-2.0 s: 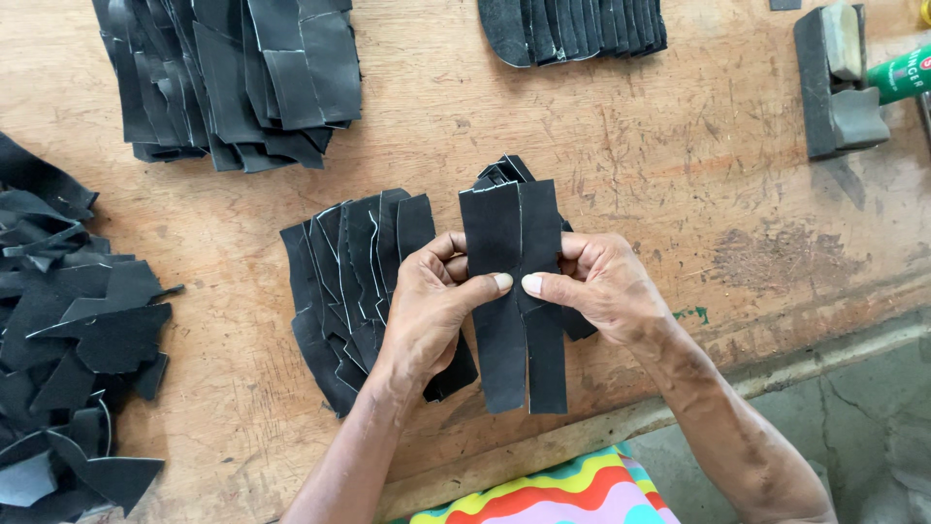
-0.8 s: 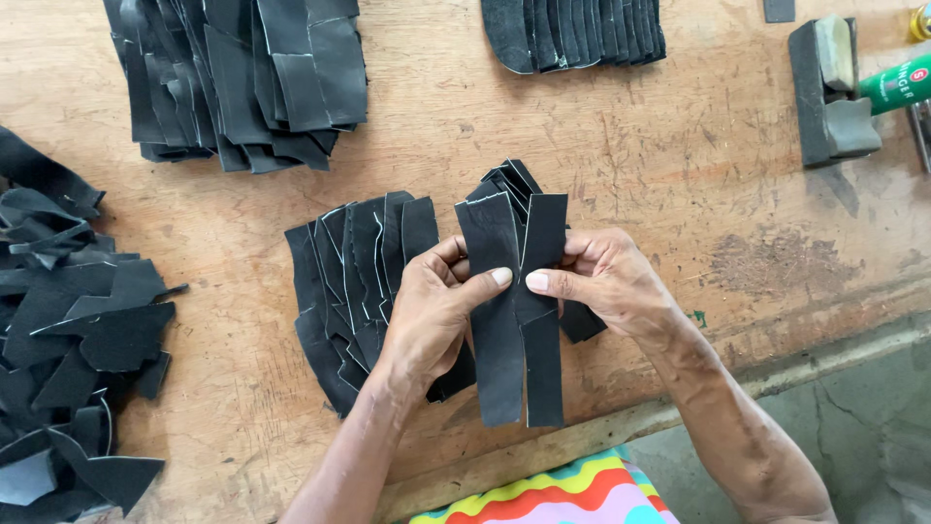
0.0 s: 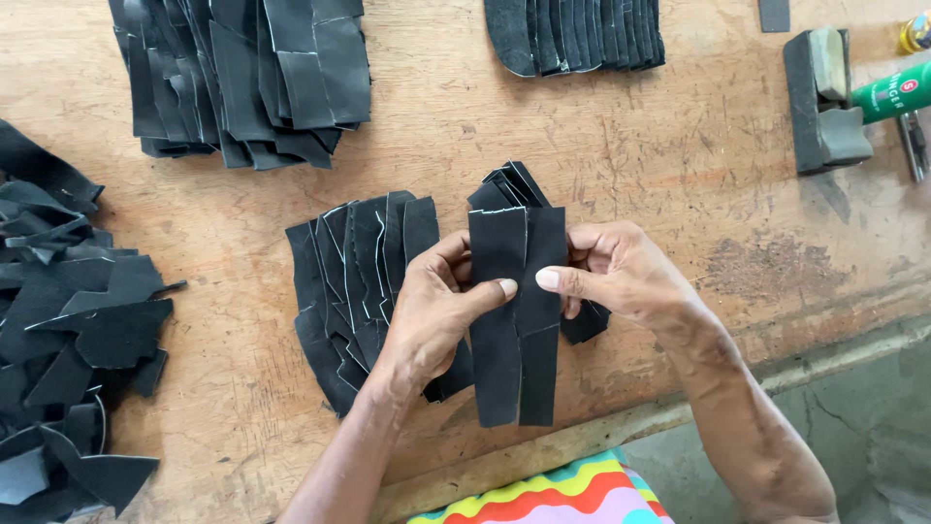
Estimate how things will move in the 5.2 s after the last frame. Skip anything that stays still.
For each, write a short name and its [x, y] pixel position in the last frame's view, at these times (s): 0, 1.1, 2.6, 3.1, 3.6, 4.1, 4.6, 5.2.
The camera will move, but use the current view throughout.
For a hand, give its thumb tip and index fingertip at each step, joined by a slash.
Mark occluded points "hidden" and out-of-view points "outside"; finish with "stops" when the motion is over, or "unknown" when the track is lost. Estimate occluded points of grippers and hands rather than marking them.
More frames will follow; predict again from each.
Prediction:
right hand: [545, 280]/[537, 273] [535, 278]/[530, 258] [533, 283]/[526, 269] [531, 275]/[522, 257] [531, 287]/[530, 274] [539, 284]/[532, 266] [529, 275]/[519, 259] [539, 265]/[533, 252]

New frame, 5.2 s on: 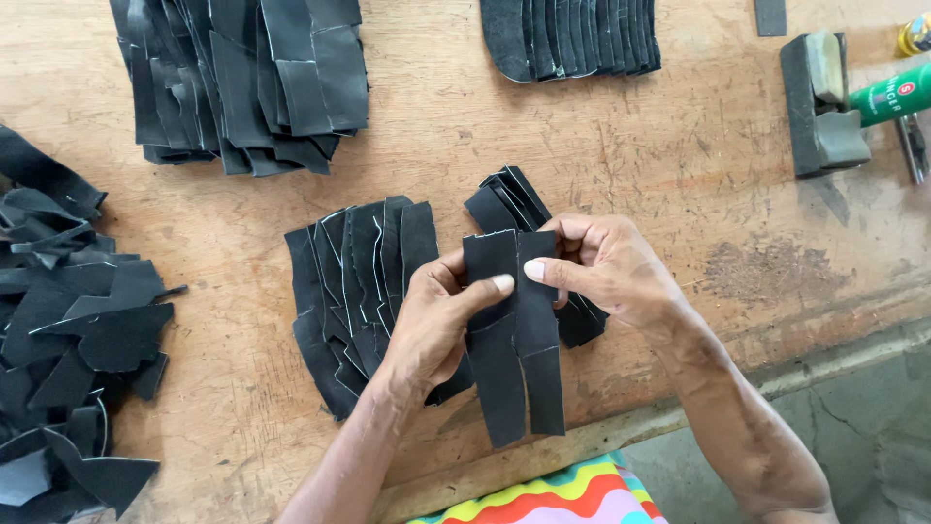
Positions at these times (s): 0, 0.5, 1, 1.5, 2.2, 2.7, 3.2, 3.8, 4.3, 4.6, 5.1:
left hand: [508, 284]/[516, 260] [497, 266]/[507, 255] [510, 279]/[513, 267] [512, 283]/[514, 273] [513, 285]/[516, 275] [513, 274]/[512, 262] [511, 275]/[510, 256] [511, 276]/[511, 257] [504, 268]/[512, 267] stops
right hand: [536, 270]/[530, 257] [533, 266]/[526, 249] [534, 266]/[528, 252] [531, 267]/[525, 254] [528, 271]/[522, 258] [540, 280]/[536, 278] [534, 263]/[529, 259] stops

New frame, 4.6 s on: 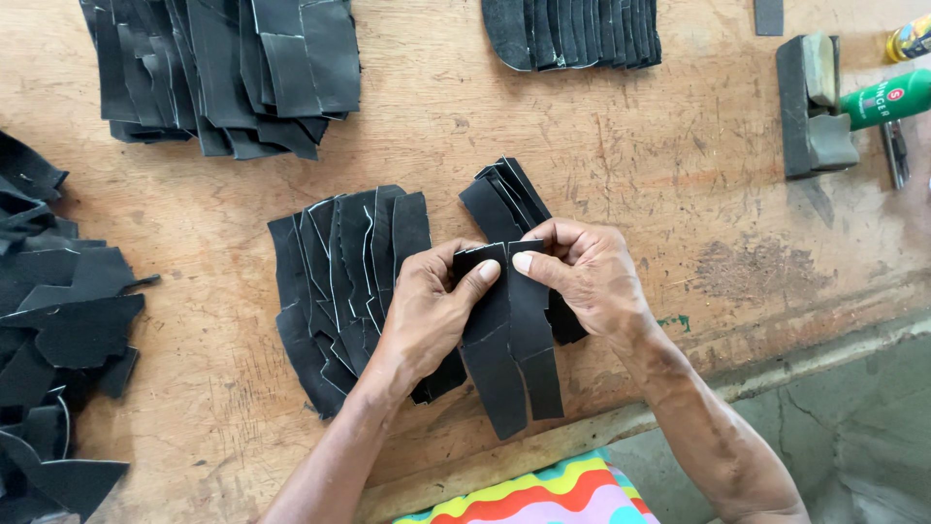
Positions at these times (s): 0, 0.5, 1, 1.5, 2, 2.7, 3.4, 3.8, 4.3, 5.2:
black leather panel of two joined strips: [509, 329] [511, 334] [509, 336] [511, 338] [521, 322] [522, 323] [523, 210] [533, 272] [515, 291] [518, 291]
left hand: [497, 266]/[505, 263] [499, 264]/[507, 263] [500, 265]/[507, 264] [503, 271]/[504, 270] [510, 268]/[515, 259] [504, 274]/[505, 250] [498, 279]/[474, 225] [469, 263]/[511, 228] [508, 290]/[506, 262] [510, 278]/[505, 256]
right hand: [521, 259]/[518, 251] [518, 258]/[514, 251] [517, 260]/[513, 253] [516, 261]/[513, 262] [528, 246]/[520, 256] [527, 266]/[523, 261] [583, 232]/[570, 196] [570, 272]/[548, 250] [537, 296]/[530, 280] [532, 272]/[519, 254]

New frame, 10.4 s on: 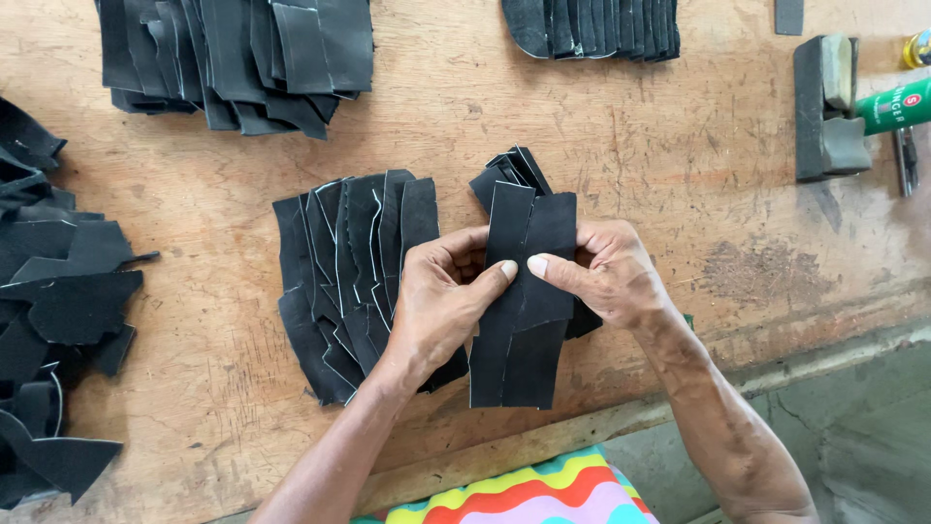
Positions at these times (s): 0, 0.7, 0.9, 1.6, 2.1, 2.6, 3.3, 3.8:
black leather panel of two joined strips: [522, 295] [524, 305] [516, 309] [519, 305] [527, 320] [523, 312] [524, 315] [529, 326]
left hand: [513, 266]/[518, 236] [516, 273]/[522, 236] [511, 267]/[513, 232] [512, 269]/[515, 234] [518, 290]/[521, 244] [511, 264]/[514, 231] [510, 261]/[511, 223] [514, 273]/[516, 227]

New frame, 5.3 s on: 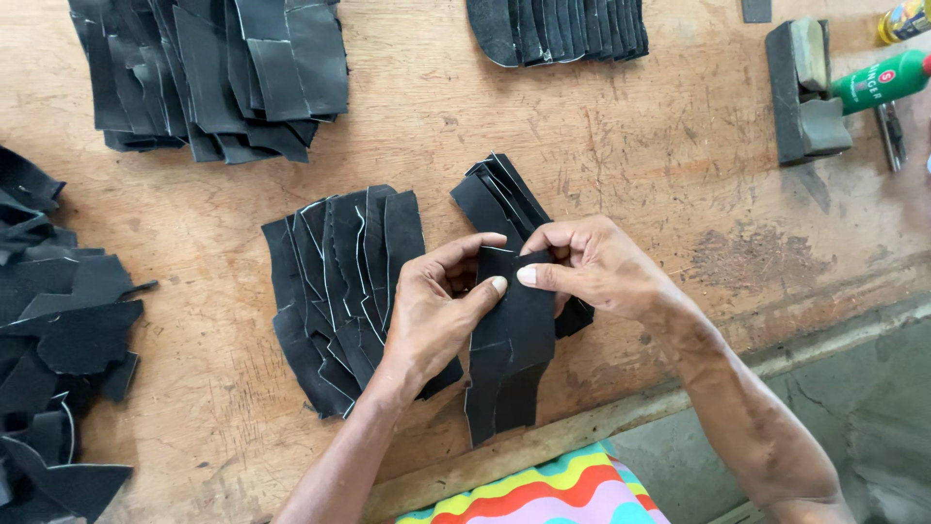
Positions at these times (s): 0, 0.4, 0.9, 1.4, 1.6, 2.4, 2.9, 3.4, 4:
left hand: [505, 282]/[506, 238] [497, 270]/[497, 235] [500, 269]/[498, 229] [492, 255]/[489, 226] [492, 258]/[490, 229] [493, 261]/[499, 252] [488, 260]/[494, 253] [487, 261]/[491, 256] [495, 261]/[498, 258]
right hand: [526, 275]/[521, 266] [521, 266]/[516, 258] [518, 264]/[514, 258] [511, 260]/[506, 254] [513, 259]/[507, 253] [516, 257]/[510, 261] [511, 261]/[505, 259] stops

